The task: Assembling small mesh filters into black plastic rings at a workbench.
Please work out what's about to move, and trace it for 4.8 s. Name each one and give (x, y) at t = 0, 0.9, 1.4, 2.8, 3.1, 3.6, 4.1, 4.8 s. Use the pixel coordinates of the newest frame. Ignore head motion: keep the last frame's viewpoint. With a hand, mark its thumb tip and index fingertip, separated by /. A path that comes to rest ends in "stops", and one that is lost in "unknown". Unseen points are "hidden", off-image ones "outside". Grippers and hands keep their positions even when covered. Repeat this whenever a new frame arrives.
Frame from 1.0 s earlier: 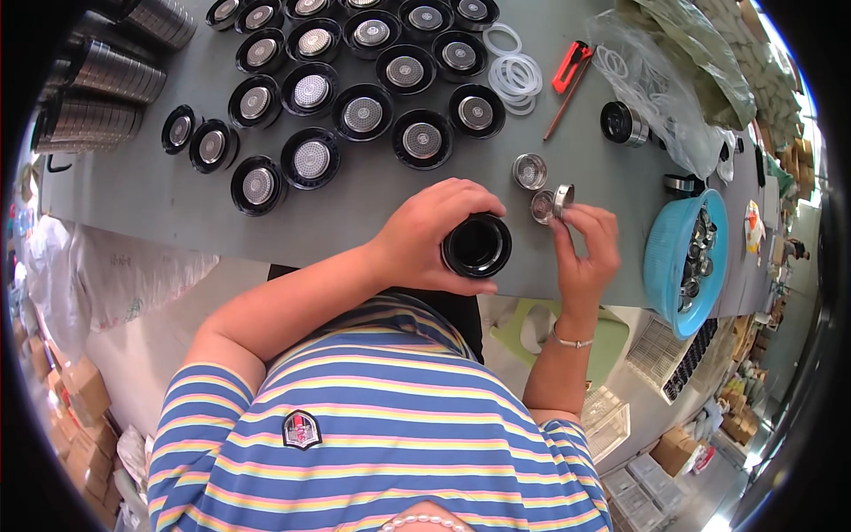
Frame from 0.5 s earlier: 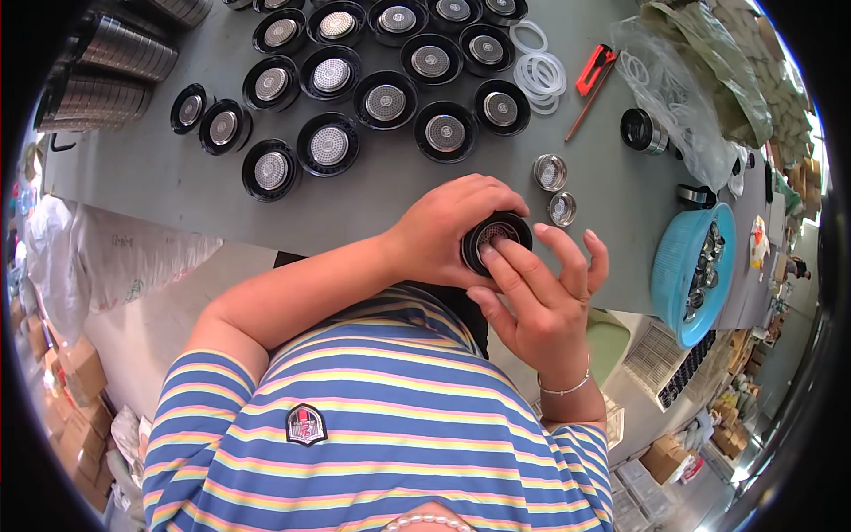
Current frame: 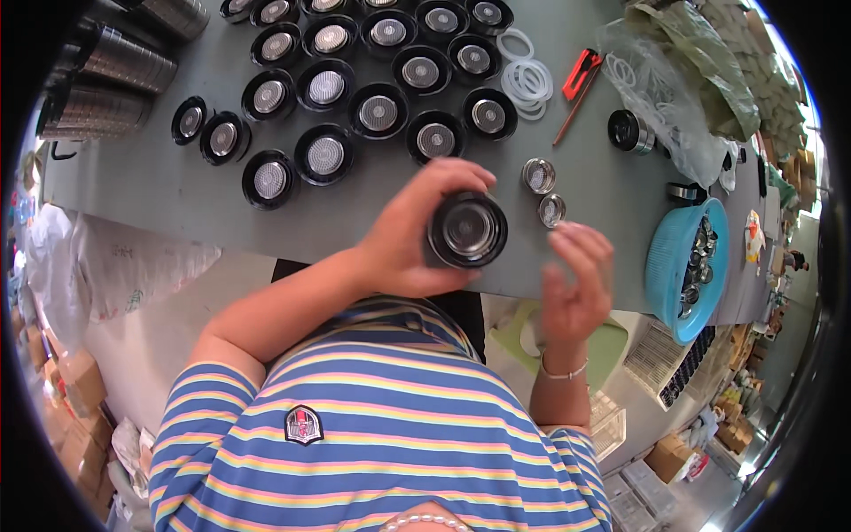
black plastic ring with steel band: (468, 229) (385, 200) (378, 187) (380, 167) stops
black plastic ring with steel band: hidden (452, 217) (480, 184) (480, 184) (476, 176) (536, 167) (542, 147) (542, 147)
black plastic ring with steel band: hidden (406, 267) (406, 267) (415, 251) (331, 213) (335, 189) (327, 179) (344, 174)
small metal mesh filter: (468, 227) (406, 199) (378, 187) (380, 167) stops
small metal mesh filter: (552, 210) (452, 215) (481, 185) (481, 185) (477, 176) (536, 166) (543, 147) (543, 147)
small metal mesh filter: (539, 176) (539, 176) (539, 174) (498, 252) (516, 242) (544, 225) (538, 236) (473, 191)
left hand: (473, 270)/(482, 185) (416, 244)/(375, 151) (395, 201)/(351, 148) (407, 280)/(397, 255) (322, 227)/(307, 193) (381, 237)/(384, 203) (343, 217)/(344, 196) (356, 210)/(355, 204)
right hand: (526, 261)/(538, 236) (443, 255)/(452, 230) (541, 195)/(545, 179) (474, 250)/(492, 234) (481, 211)/(494, 193) (559, 140)/(549, 153) (538, 240)/(550, 224) (458, 221)/(468, 197)

